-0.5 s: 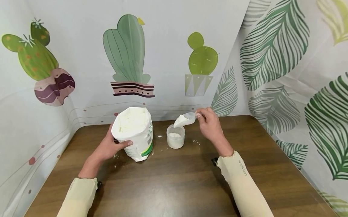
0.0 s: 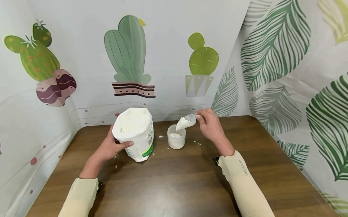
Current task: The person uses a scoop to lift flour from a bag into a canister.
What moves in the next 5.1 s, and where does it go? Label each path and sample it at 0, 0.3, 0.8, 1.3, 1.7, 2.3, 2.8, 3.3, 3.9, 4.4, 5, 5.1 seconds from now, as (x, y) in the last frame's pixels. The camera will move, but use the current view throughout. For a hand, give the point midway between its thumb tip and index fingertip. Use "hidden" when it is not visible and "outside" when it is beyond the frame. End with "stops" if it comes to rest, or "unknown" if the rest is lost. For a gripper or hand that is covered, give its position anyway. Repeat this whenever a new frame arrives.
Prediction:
right hand: (197, 116) (197, 117) (196, 118) (194, 118) (193, 119) (191, 120) (191, 120) (191, 120) (193, 118) stops

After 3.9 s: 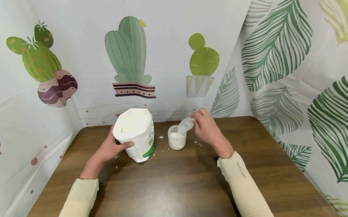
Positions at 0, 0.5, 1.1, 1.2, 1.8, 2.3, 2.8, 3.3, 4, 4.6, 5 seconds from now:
translucent plastic scoop: (186, 124) (185, 123) (183, 122) (183, 121) (180, 118) (177, 118) (171, 115) (163, 113) (155, 114) (150, 116) (147, 118)
right hand: (193, 119) (193, 117) (193, 116) (193, 116) (191, 113) (188, 113) (182, 111) (174, 108) (162, 108) (152, 108) (151, 111)

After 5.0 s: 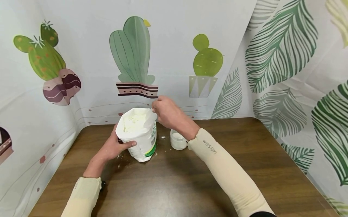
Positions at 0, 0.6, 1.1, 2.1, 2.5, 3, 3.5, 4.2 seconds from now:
translucent plastic scoop: (151, 118) (148, 119) (145, 120) (142, 121) (140, 121) (139, 121) (140, 121) (143, 120)
right hand: (154, 111) (152, 114) (149, 118) (148, 123) (146, 125) (147, 124) (146, 120) (150, 114)

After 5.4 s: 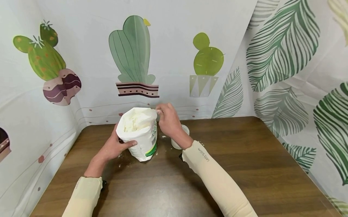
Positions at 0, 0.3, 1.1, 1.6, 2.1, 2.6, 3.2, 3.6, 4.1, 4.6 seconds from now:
translucent plastic scoop: (148, 117) (150, 117) (162, 116) (172, 116) (181, 116) (186, 117) (192, 117) (192, 119) stops
right hand: (158, 111) (161, 111) (174, 111) (184, 112) (193, 112) (198, 112) (203, 112) (203, 112) (202, 113) (200, 114)

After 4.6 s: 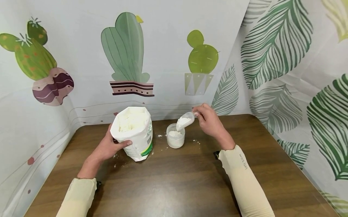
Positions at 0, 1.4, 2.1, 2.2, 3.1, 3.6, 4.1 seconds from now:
translucent plastic scoop: (186, 120) (185, 121) (185, 122) (185, 122) (186, 120) (185, 117) (181, 114)

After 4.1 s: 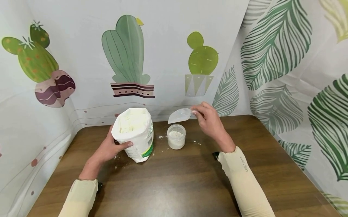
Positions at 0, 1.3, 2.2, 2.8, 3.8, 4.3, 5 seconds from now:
translucent plastic scoop: (181, 115) (160, 108) (153, 108) (150, 109) (145, 111) (144, 116) (142, 119)
right hand: (192, 110) (171, 105) (159, 101) (152, 102) (146, 104) (148, 109) (149, 114)

